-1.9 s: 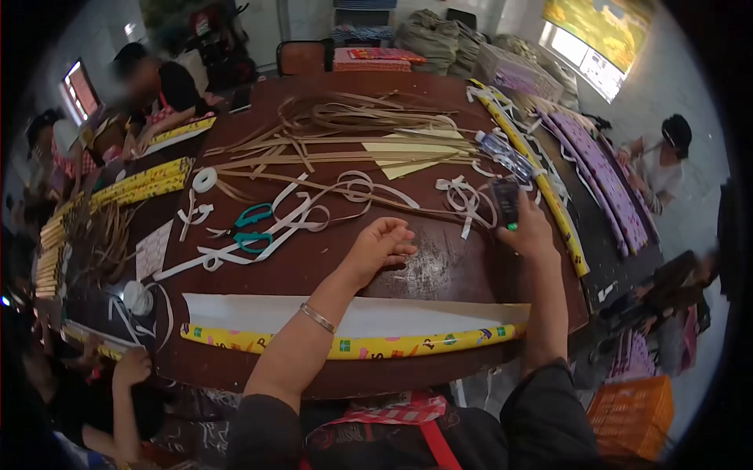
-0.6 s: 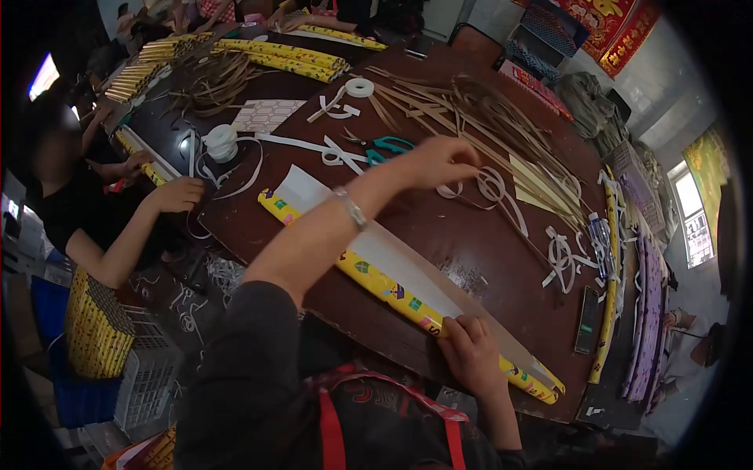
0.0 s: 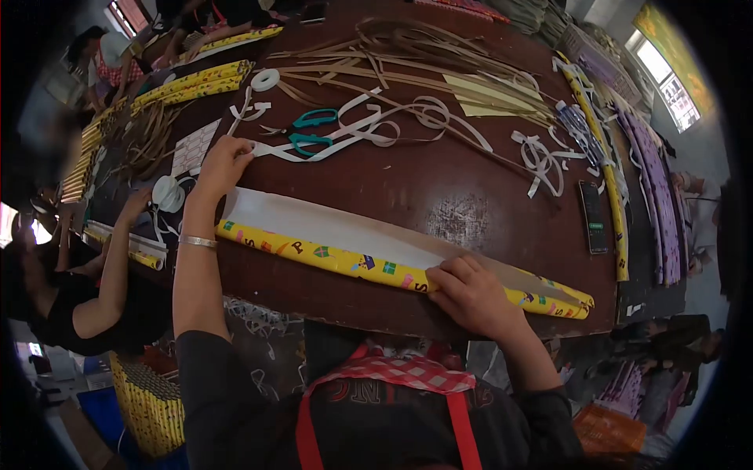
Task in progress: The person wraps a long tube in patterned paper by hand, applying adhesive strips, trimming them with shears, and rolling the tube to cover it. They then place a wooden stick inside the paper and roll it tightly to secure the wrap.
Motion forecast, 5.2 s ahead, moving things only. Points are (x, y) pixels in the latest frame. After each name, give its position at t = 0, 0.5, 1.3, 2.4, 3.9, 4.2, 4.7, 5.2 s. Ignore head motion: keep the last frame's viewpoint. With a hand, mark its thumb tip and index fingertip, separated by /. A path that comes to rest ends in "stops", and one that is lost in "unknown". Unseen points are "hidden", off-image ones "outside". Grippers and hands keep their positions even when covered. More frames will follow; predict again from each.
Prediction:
tube with yellow patterned wrapping paper: (388, 267) (421, 289) (453, 291) (469, 321) stops
small roll of white adhesive tape: (248, 150) (499, 247) (526, 252) (520, 262) (516, 257) stops
left hand: (248, 156)/(246, 150) (491, 254)/(492, 254) (523, 257)/(523, 256) (521, 277)/(515, 275) (520, 269)/(511, 261) (521, 267)/(512, 261) (521, 265)/(512, 259) (522, 260)/(512, 256)
right hand: (436, 295)/(433, 274) (430, 302)/(429, 285) (509, 301)/(522, 283) (546, 274)/(549, 271) (582, 277)/(583, 273) stops

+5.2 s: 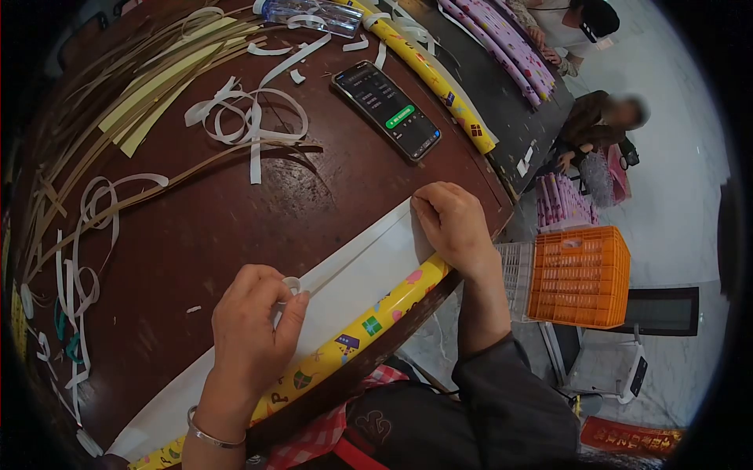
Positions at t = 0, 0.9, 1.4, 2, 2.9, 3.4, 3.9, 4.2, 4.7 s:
small roll of white adhesive tape: (289, 287) (289, 288) (290, 287) (289, 290) (266, 312) (209, 344) (204, 348) (206, 347) (209, 350)
left hand: (302, 298)/(285, 305) (303, 299)/(286, 306) (305, 300)/(286, 305) (305, 300)/(288, 305) (280, 328)/(265, 325) (226, 355)/(210, 361) (219, 350)/(205, 363) stops
right hand: (418, 204)/(419, 201) (418, 202)/(418, 190) (424, 207)/(427, 190) (405, 232)/(405, 221) (397, 248)/(389, 224) (395, 250)/(391, 228) (396, 249)/(393, 225) stops

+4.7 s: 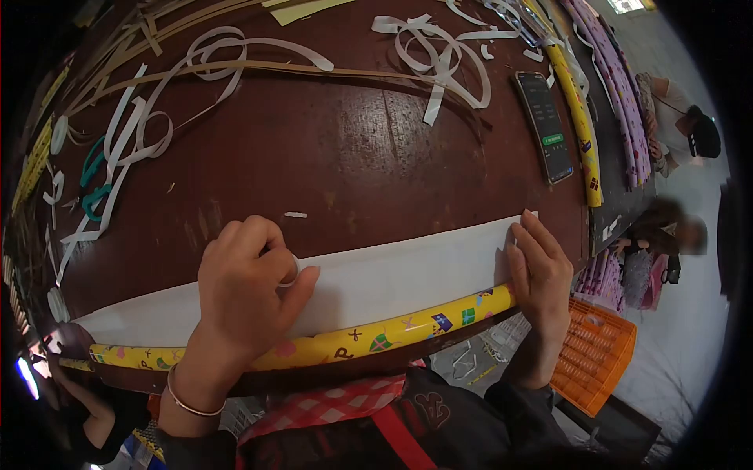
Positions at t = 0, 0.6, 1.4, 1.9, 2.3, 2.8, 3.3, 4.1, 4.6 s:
small roll of white adhesive tape: (289, 268) (286, 272) (290, 270) (291, 271) (292, 271) (291, 272) (274, 274) (245, 278) (118, 313)
left hand: (301, 275)/(279, 287) (306, 273)/(272, 288) (301, 270)/(275, 286) (301, 273)/(275, 290) (302, 272)/(277, 285) (302, 273)/(276, 285) (302, 279)/(275, 286) (260, 301)/(237, 294) (124, 326)/(112, 326)
right hand: (513, 249)/(518, 228) (514, 248)/(517, 227) (515, 248)/(517, 228) (517, 248)/(518, 228) (517, 248)/(519, 229) (519, 250)/(521, 228) (346, 330)/(349, 272) (332, 338)/(325, 283) (339, 334)/(330, 280)

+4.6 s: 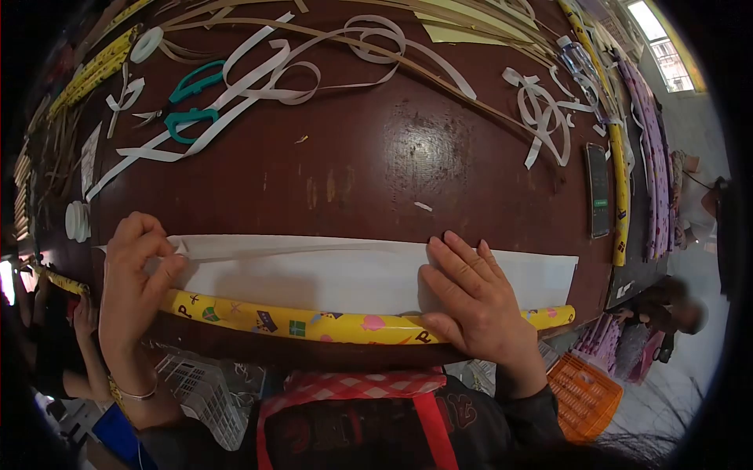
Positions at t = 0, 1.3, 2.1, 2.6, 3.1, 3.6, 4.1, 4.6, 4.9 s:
small roll of white adhesive tape: (175, 248) (148, 224) (149, 222) (149, 223) (150, 227) (149, 229) (149, 229) (118, 232) (97, 238)
left hand: (179, 263)/(162, 259) (160, 229)/(145, 232) (162, 231)/(146, 233) (164, 231)/(148, 233) (167, 228)/(151, 230) (166, 226)/(151, 230) (163, 229)/(151, 229) (127, 239)/(120, 234) (107, 242)/(104, 239)
right hand: (423, 321)/(429, 271) (427, 317)/(432, 273) (429, 317)/(434, 273) (431, 315)/(434, 272) (396, 325)/(410, 270) (216, 304)/(203, 252) (189, 297)/(185, 246) stops

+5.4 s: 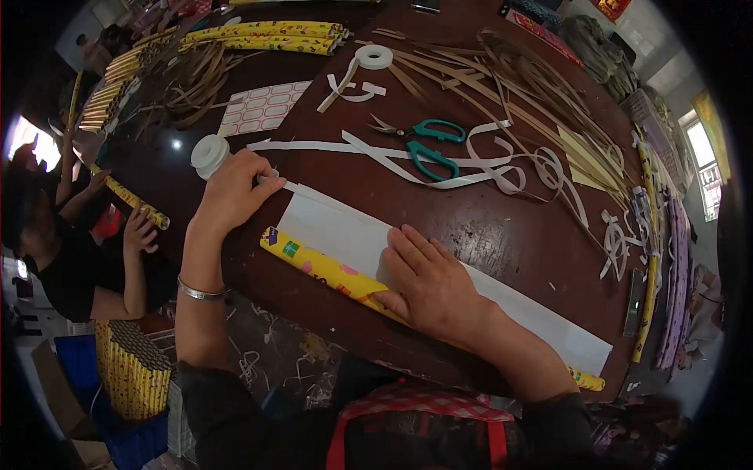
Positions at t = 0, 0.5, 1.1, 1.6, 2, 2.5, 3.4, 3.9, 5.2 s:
tube with yellow patterned wrapping paper: (400, 311) (400, 311) (400, 311) (400, 311) (400, 311) (400, 311) (421, 302) (411, 290) (412, 297)
teal-handled shears: (424, 143) (424, 143) (424, 143) (424, 143) (424, 143) (424, 143) (422, 142) (414, 142) (329, 158)
left hand: (280, 183)/(265, 180) (283, 180)/(266, 179) (286, 181)/(273, 175) (360, 255)/(349, 204) (374, 277)/(350, 216) (359, 269)/(341, 227) (377, 305)/(372, 276) (390, 297)/(380, 271) (264, 177)/(265, 156)

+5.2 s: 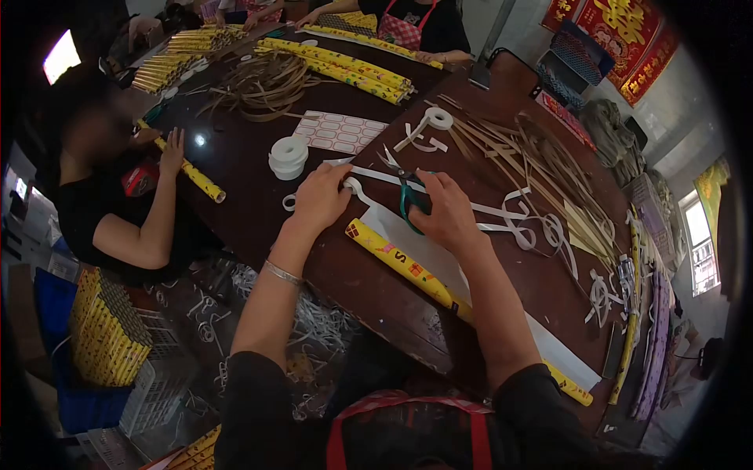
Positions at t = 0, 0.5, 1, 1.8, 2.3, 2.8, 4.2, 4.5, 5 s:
tube with yellow patterned wrapping paper: (449, 296) (449, 296) (449, 296) (451, 300) (439, 306) (433, 304) stops
small roll of white adhesive tape: (351, 184) (359, 171) (345, 190) stops
teal-handled shears: (407, 186) (412, 185) (411, 183) (410, 191) (424, 189) (402, 171) (384, 189) stops
left hand: (345, 186)/(350, 170) (354, 171)/(367, 159) (347, 193)/(353, 181) (411, 288)/(417, 261) (404, 303)/(408, 280) (404, 294)/(401, 281) (398, 290)/(394, 280) stops
right hand: (417, 206)/(420, 171) (418, 209)/(423, 173) (417, 210)/(423, 174) (419, 214)/(421, 178) (444, 197)/(422, 173) (420, 159)/(403, 153) (400, 173)/(390, 170) (394, 174)/(383, 170) (393, 173)/(381, 171)

